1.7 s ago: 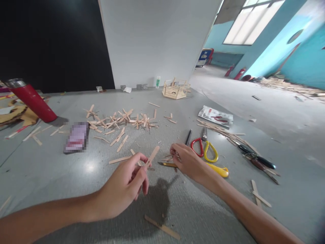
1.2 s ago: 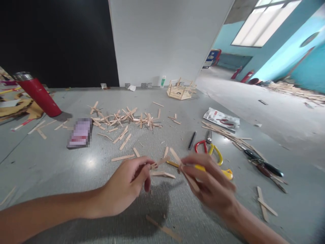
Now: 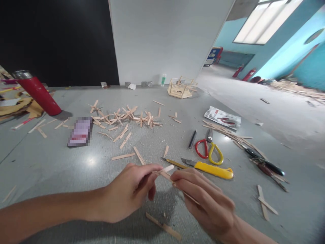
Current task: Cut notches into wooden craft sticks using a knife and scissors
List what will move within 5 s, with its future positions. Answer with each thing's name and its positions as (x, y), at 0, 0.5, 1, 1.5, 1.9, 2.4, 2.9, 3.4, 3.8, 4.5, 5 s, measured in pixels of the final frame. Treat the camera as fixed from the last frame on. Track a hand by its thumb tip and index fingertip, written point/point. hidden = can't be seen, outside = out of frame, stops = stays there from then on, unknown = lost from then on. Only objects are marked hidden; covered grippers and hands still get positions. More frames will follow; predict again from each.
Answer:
yellow utility knife: (211, 169) (211, 169) (211, 169) (211, 169) (211, 169) (211, 169) (211, 169) (211, 169) (211, 169) (211, 169) (227, 177)
thin yellow pencil: (176, 163) (176, 163) (176, 163) (176, 163) (176, 163) (176, 163) (176, 163) (176, 163) (176, 163) (171, 170) hidden
notched wooden craft stick: (166, 170) (158, 171) (158, 166) (158, 168) (160, 170) (152, 180) (161, 200) (139, 149) (128, 135) (139, 149) (130, 150)
notched wooden craft stick: (170, 178) (173, 173) (170, 169) (160, 175) (158, 177) (168, 172) (172, 180) (174, 168) (182, 140) (177, 139) (177, 139)
left hand: (160, 174)/(166, 186) (168, 186)/(165, 174) (162, 172)/(160, 173) (166, 180)/(167, 181) (167, 185)/(166, 181) (159, 180)/(166, 183) (162, 194)/(171, 192) (134, 151)/(128, 163) (132, 149)/(131, 143) (140, 155)/(139, 147) (131, 155)/(130, 148)
right hand: (186, 185)/(170, 189) (167, 173)/(168, 177) (169, 168)/(164, 174) (164, 176)/(161, 191) (161, 176)/(163, 195) (166, 173)/(160, 164) (172, 172)/(169, 168) (178, 161)/(175, 160) (187, 141)/(182, 136) (168, 164)/(164, 163) (178, 151)/(175, 154)

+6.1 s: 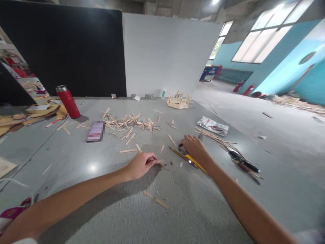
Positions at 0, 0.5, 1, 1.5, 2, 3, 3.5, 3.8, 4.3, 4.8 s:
black pen: (181, 145) (176, 139) (167, 147) (167, 152) (166, 153) (165, 151) (166, 149) (168, 149) (167, 155) (172, 151)
wooden craft stick: (139, 149) (139, 149) (137, 143) hidden hidden hidden hidden hidden hidden hidden
wooden craft stick: (162, 165) (160, 162) (155, 166) (148, 153) (144, 150) (144, 150) (149, 150) (151, 151) (155, 153) (158, 150)
left hand: (156, 162)/(157, 165) (152, 160)/(153, 161) (138, 154)/(142, 155) (143, 156)/(146, 156) (134, 139)/(134, 133) (143, 148)/(148, 149) (148, 158)/(153, 158) (149, 158)/(154, 159) (151, 161)/(154, 162) (150, 159)/(153, 159)
right hand: (180, 146)/(180, 141) (172, 141)/(169, 139) (163, 152)/(160, 153) (164, 155)/(160, 157) (164, 154)/(159, 155) (163, 154)/(159, 155) (163, 154)/(159, 152) (164, 153)/(160, 152) (162, 158)/(161, 163) (168, 154)/(167, 158)

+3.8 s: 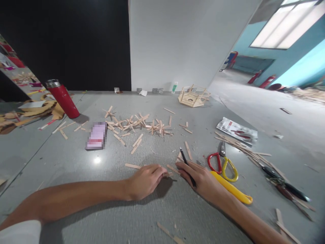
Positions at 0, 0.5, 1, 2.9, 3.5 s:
black pen: (188, 167) (187, 180) (195, 174) (187, 171) (194, 164)
wooden craft stick: (167, 174) (173, 178) (177, 173) hidden hidden
left hand: (161, 175)/(167, 176) (164, 180)/(167, 180) (162, 177)/(166, 177) (139, 147)/(138, 141) (151, 159)/(147, 165)
right hand: (180, 170)/(175, 167) (179, 178)/(178, 185) (187, 173)/(186, 178) (178, 172)/(176, 170) (186, 164)/(183, 166)

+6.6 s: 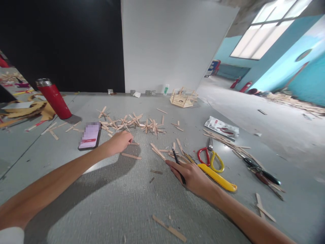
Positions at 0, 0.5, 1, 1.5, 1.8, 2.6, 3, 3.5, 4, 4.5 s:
black pen: (179, 166) (177, 165) (177, 165) (178, 166) (178, 164) (190, 169) (193, 162) (199, 167) (185, 173) (193, 170)
wooden craft stick: (162, 111) (162, 111) (171, 115) (173, 98) (191, 125) (164, 177) (162, 176) (164, 176) (159, 176) (161, 176)
left hand: (132, 146)/(132, 141) (161, 119)/(160, 114) (178, 115)/(177, 111) (174, 115)/(173, 110) (182, 128)/(186, 128) (156, 171)/(160, 173) (160, 197)/(163, 189) (162, 203)/(163, 186) stops
right hand: (173, 168)/(165, 162) (171, 166)/(164, 160) (174, 167)/(165, 160) (172, 167)/(165, 160) (173, 167)/(164, 161) (178, 161)/(172, 158) (180, 153)/(172, 161) (170, 161)/(176, 168) (159, 170)/(170, 180) (164, 166)/(174, 174)

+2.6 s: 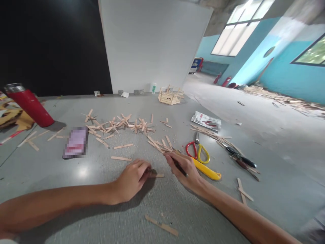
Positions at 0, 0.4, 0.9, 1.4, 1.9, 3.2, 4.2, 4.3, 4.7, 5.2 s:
black pen: (178, 165) (181, 158) (186, 162) (174, 169) (180, 166) (174, 172) (174, 172) (174, 173) (174, 172) (177, 164)
wooden craft stick: (154, 176) (153, 175) (155, 175) (150, 175) (152, 175) (148, 176) (149, 175) (149, 175) (149, 176) (153, 176)
left hand: (147, 171)/(151, 172) (151, 196)/(154, 188) (154, 202)/(154, 185) (155, 202)/(154, 186) (154, 202)/(154, 187) (154, 203)/(152, 189) (154, 201)/(152, 187) (155, 200)/(152, 186) (155, 201)/(153, 187) (142, 184)/(147, 185)
right hand: (167, 158)/(162, 155) (168, 151)/(162, 158) (159, 160)/(166, 166) (150, 170)/(161, 177) (153, 165)/(164, 172) (150, 172)/(161, 180) (150, 172)/(161, 179) (149, 172)/(161, 180) (149, 172)/(161, 179) (152, 164)/(163, 173)

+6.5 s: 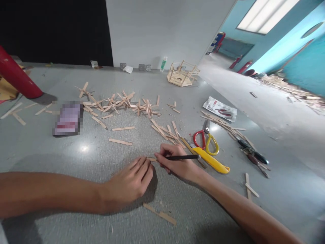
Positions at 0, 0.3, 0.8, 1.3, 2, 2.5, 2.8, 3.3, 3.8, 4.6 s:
left hand: (144, 177)/(152, 168) (144, 179)/(152, 168) (149, 184)/(152, 172) (149, 181)/(152, 169) stops

